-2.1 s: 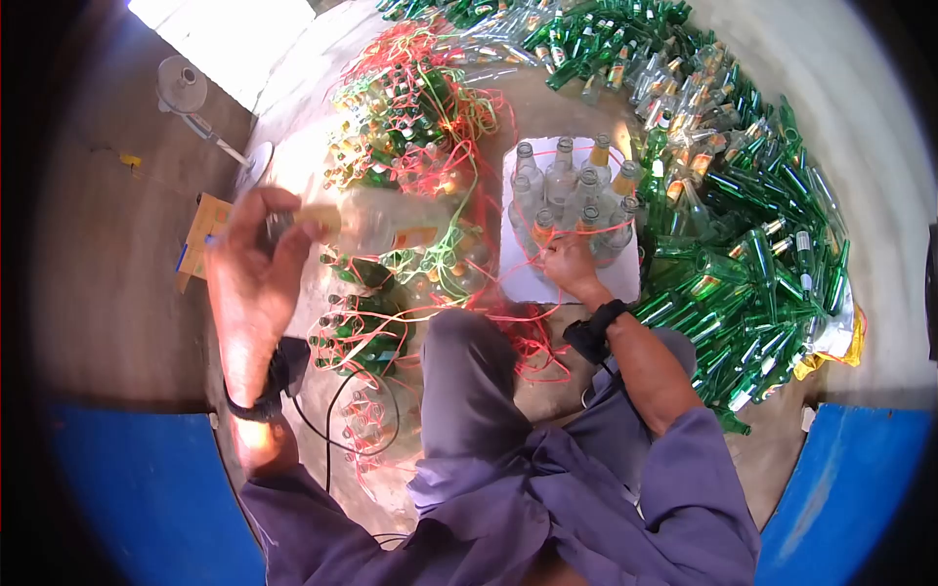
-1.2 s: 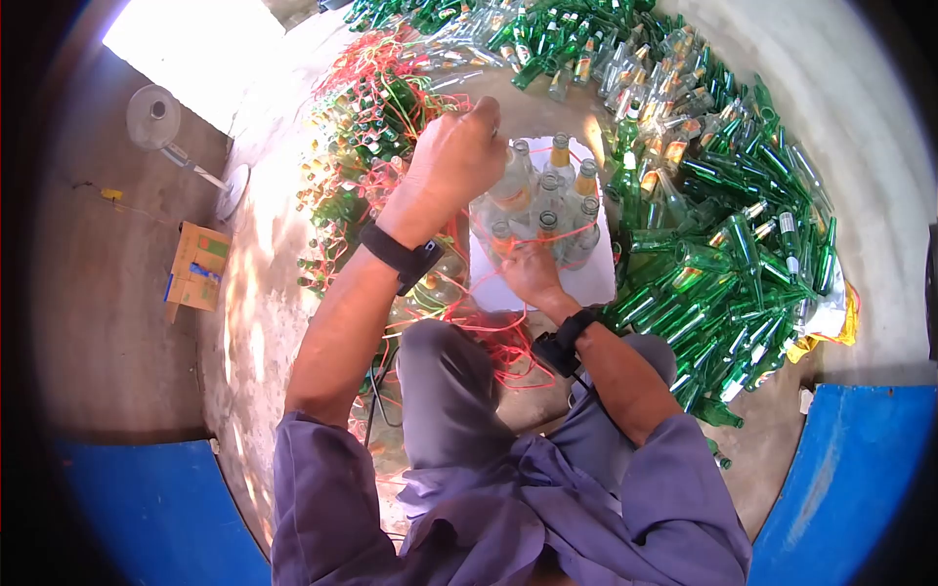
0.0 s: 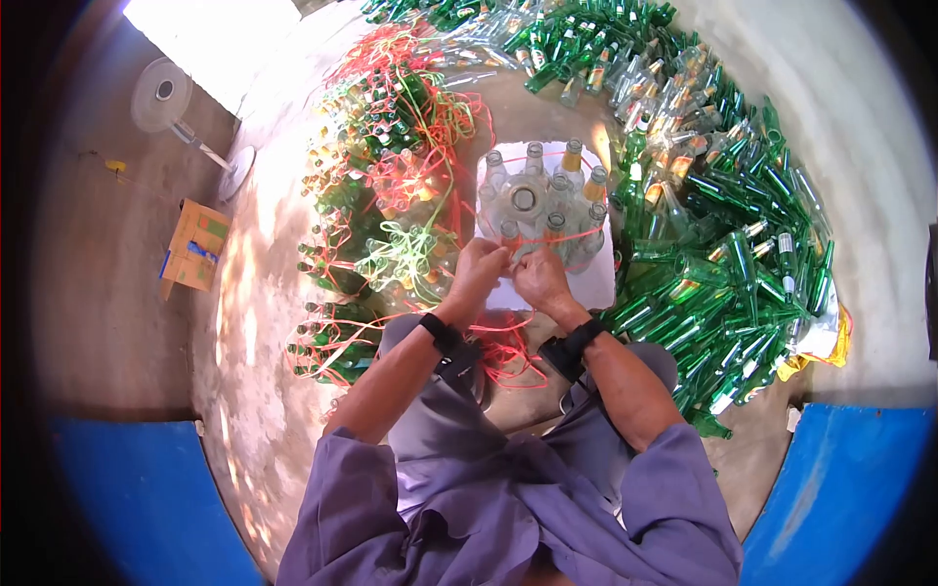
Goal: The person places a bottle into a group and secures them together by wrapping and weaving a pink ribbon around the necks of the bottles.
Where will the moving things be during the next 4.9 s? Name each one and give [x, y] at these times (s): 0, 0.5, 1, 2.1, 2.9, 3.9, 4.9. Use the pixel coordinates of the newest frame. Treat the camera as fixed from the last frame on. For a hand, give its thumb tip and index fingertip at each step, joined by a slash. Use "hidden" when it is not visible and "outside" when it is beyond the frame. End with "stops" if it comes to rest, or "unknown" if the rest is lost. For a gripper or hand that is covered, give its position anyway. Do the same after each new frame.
clear glass bottle with yellow neck label: [523, 204] [523, 204] [523, 204] [499, 182] [495, 173] [504, 191] [514, 207]
right hand: [515, 267]/[519, 275] [502, 276]/[513, 294] [521, 241]/[556, 191] [492, 153]/[521, 128] [475, 145]/[507, 134] [494, 172]/[515, 157] [511, 197]/[530, 189]

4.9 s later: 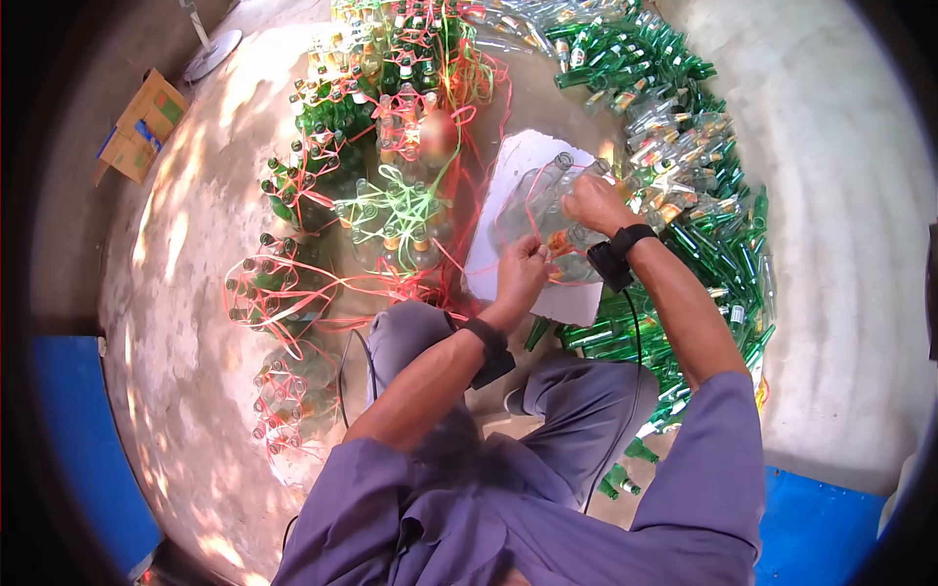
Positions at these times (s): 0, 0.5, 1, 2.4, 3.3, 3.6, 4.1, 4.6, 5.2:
pink ribbon: [553, 256] [558, 255] [551, 263] [590, 258] [601, 261] [611, 260] [622, 250] [611, 242] [603, 262]
left hand: [544, 244]/[548, 255] [555, 259]/[564, 266] [562, 306]/[568, 304] [580, 236]/[590, 218] [582, 238]/[581, 220] stops
right hand: [563, 203]/[581, 202] [579, 220]/[593, 220] [546, 263]/[550, 264] [578, 261]/[567, 261] [600, 268]/[595, 273] [629, 265]/[628, 272] [641, 252]/[643, 262] [636, 237]/[634, 246] [618, 266]/[613, 269]

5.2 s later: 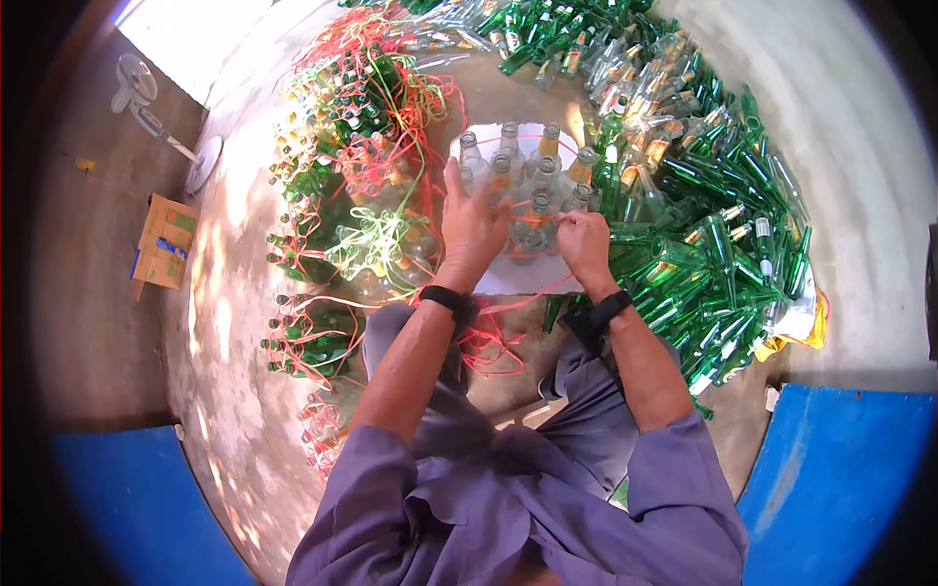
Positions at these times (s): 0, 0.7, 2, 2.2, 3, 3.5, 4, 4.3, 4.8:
pink ribbon: [545, 218] [558, 217] [556, 225] [557, 225] [557, 230] [558, 233] [554, 240] [553, 237] [536, 214]
left hand: [505, 202]/[494, 191] [523, 210]/[522, 181] [553, 215]/[561, 192] [554, 216]/[560, 194] [556, 214]/[554, 201] [553, 212]/[556, 198] [553, 209]/[560, 194] [549, 210]/[547, 204] [535, 195]/[543, 184]

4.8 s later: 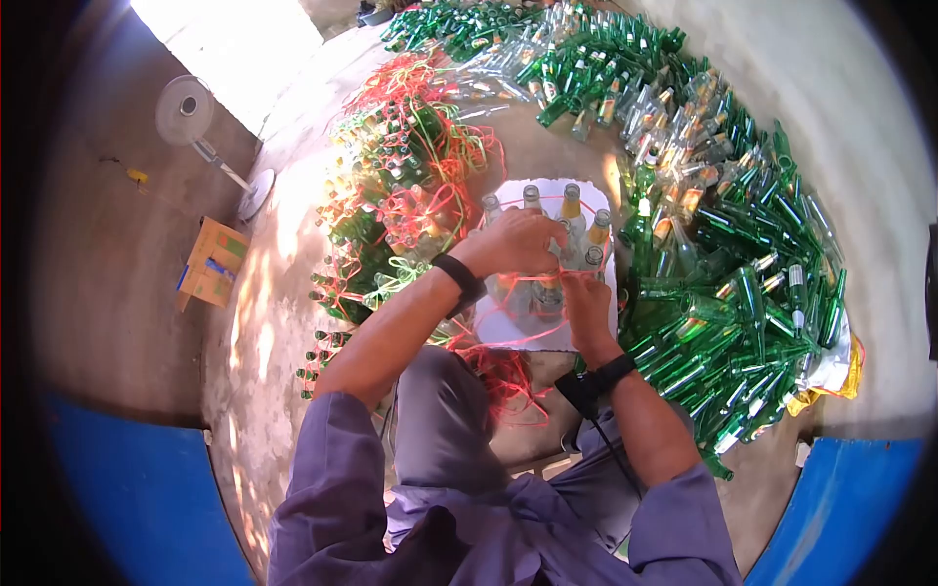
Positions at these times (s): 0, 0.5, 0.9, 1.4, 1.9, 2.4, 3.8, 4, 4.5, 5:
pink ribbon: [551, 277] [554, 275] [552, 275] [552, 275] [551, 272] [541, 266] [564, 278] [570, 279] [577, 284] [571, 287]
left hand: [548, 260]/[558, 247] [527, 246]/[529, 245] [525, 243]/[522, 241] [518, 239]/[517, 237] [504, 232]/[507, 225] [498, 228]/[515, 222] [539, 278]/[541, 235] [558, 279]/[551, 241] [555, 269]/[551, 241] [552, 265]/[557, 235]
right hand: [565, 273]/[564, 288] [561, 278]/[554, 287] [562, 273]/[552, 288] [557, 275]/[554, 290] [563, 276]/[561, 287] [559, 272]/[552, 276] [567, 281]/[567, 292] [569, 284]/[569, 292] [583, 293]/[584, 302] [575, 302]/[576, 310]

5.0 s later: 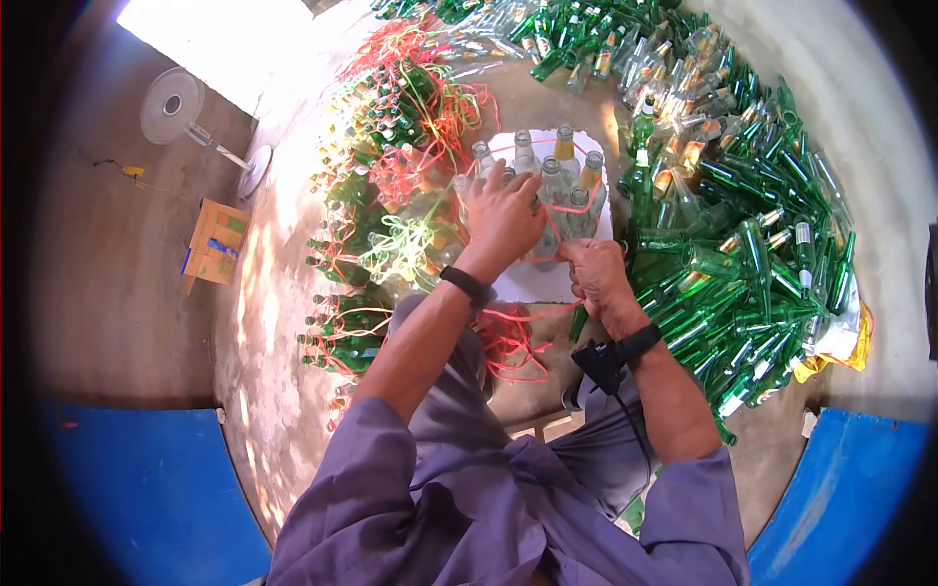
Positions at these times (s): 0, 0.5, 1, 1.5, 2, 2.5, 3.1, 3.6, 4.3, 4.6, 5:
pink ribbon: [555, 231] [563, 241] [546, 221] [541, 217] [549, 212] [550, 211] [556, 211] [557, 214] [555, 214] [556, 204] [567, 198]
left hand: [537, 211]/[540, 179] [552, 247]/[560, 241] [545, 259]/[554, 255] [515, 251]/[537, 240] [537, 219]/[533, 192] [534, 214]/[529, 188] [532, 216]/[529, 190] [534, 215]/[530, 186] [533, 217]/[532, 189] stops
right hand: [560, 247]/[562, 255] [560, 251]/[559, 260] [555, 222]/[557, 242] [545, 219]/[541, 229] [547, 211]/[543, 216] [550, 215]/[554, 224] [555, 224]/[555, 237] [557, 224]/[556, 239] [557, 230]/[565, 240] [572, 198]/[581, 205] [591, 181]/[596, 185]

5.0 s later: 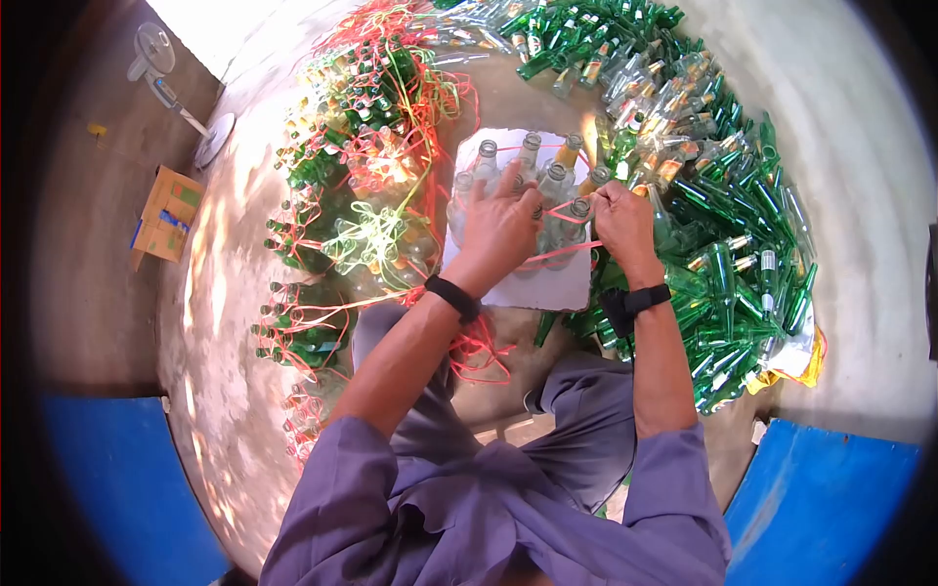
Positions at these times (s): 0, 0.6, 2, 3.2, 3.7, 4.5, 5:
pink ribbon: [569, 209] [582, 216] [590, 228] [586, 204] [575, 189] [587, 205] [592, 218]
left hand: [536, 223]/[536, 200] [536, 221]/[539, 199] [573, 205]/[593, 194] [558, 177]/[559, 167] [542, 154]/[547, 155] [563, 203]/[578, 172] [576, 225]/[581, 197]
right hand: [596, 196]/[599, 201] [591, 205]/[588, 208] [587, 218]/[592, 236] [592, 208]/[587, 211] [593, 200]/[589, 207] [599, 213]/[605, 231] [596, 222]/[597, 238]

